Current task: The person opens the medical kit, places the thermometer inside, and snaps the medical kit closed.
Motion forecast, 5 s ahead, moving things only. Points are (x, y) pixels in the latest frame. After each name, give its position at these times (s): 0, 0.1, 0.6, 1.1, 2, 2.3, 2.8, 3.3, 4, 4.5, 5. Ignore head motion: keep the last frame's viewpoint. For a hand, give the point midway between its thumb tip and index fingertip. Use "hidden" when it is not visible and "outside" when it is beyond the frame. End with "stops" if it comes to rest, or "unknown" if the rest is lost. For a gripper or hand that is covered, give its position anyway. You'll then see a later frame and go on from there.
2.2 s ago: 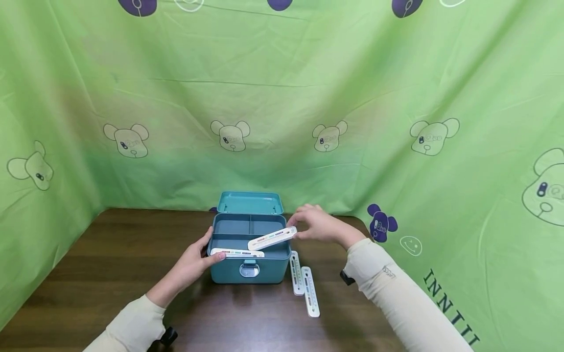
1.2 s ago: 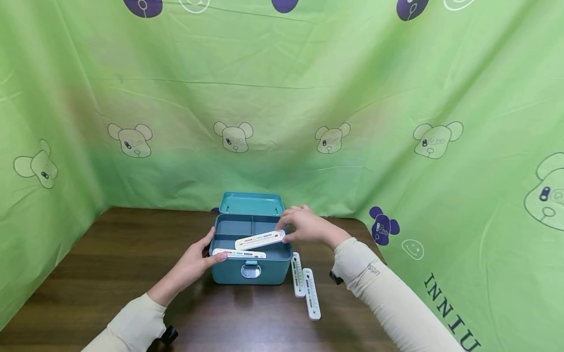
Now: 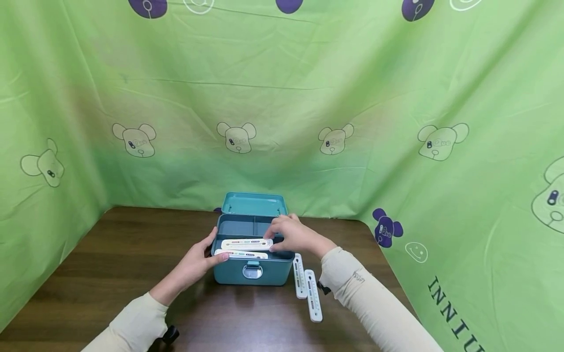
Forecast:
right hand: (282, 245) (280, 245) (277, 246) (277, 246) (292, 249) (302, 251) (320, 266) (331, 284) (328, 300) (328, 311) (336, 310)

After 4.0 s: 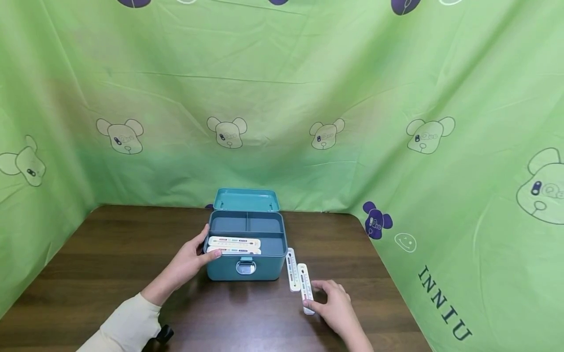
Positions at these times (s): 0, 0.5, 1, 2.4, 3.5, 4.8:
thermometer in white case: (306, 288) (306, 288) (309, 284) (317, 247) (295, 239) (271, 236)
right hand: (321, 293) (321, 304) (329, 303) (346, 260) (329, 240) (304, 233)

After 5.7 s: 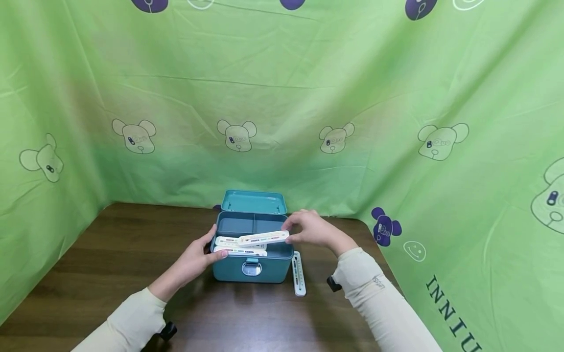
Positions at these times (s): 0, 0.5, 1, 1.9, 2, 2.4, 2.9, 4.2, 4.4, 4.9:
thermometer in white case: (264, 239) (256, 238) (250, 239) (243, 242) stops
right hand: (299, 237) (292, 237) (286, 239) (279, 244) (279, 244) (277, 245) (277, 245) (320, 255) (323, 261) (318, 271)

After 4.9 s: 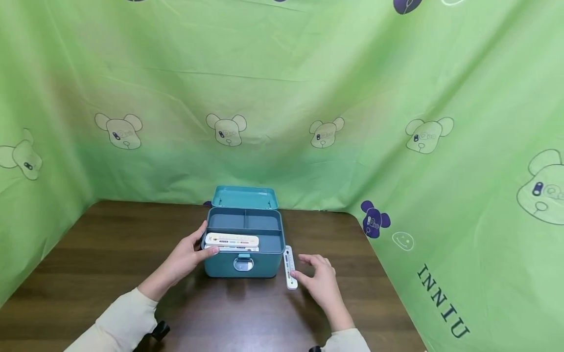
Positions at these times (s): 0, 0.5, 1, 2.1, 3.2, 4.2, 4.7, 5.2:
thermometer in white case: (289, 267) (290, 267) (291, 268) (303, 257) (318, 240) (294, 238) (283, 240) (278, 240)
right hand: (310, 264) (306, 275) (304, 282) (328, 266) (345, 247) (324, 235) (313, 235) (309, 235)

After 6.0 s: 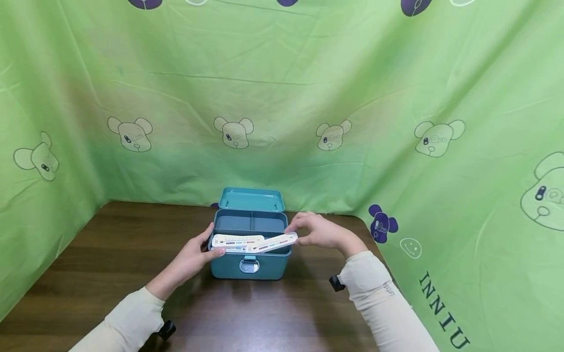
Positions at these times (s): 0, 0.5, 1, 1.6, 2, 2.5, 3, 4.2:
thermometer in white case: (271, 242) (263, 243) (256, 245) (249, 247) (244, 247) stops
right hand: (305, 239) (298, 241) (291, 242) (284, 246) (280, 247) (277, 247) (277, 249) (286, 244)

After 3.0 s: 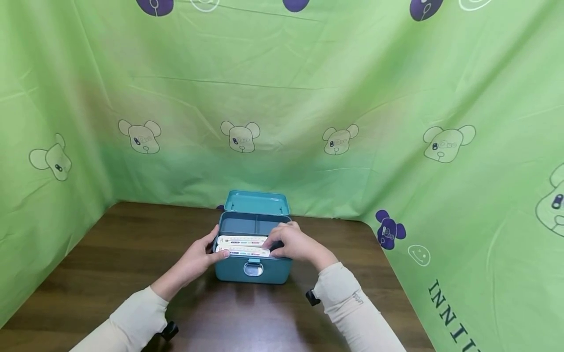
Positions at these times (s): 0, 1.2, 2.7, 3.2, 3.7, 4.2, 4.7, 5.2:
right hand: (282, 253) (290, 248) (306, 219) (305, 217) (306, 215) stops

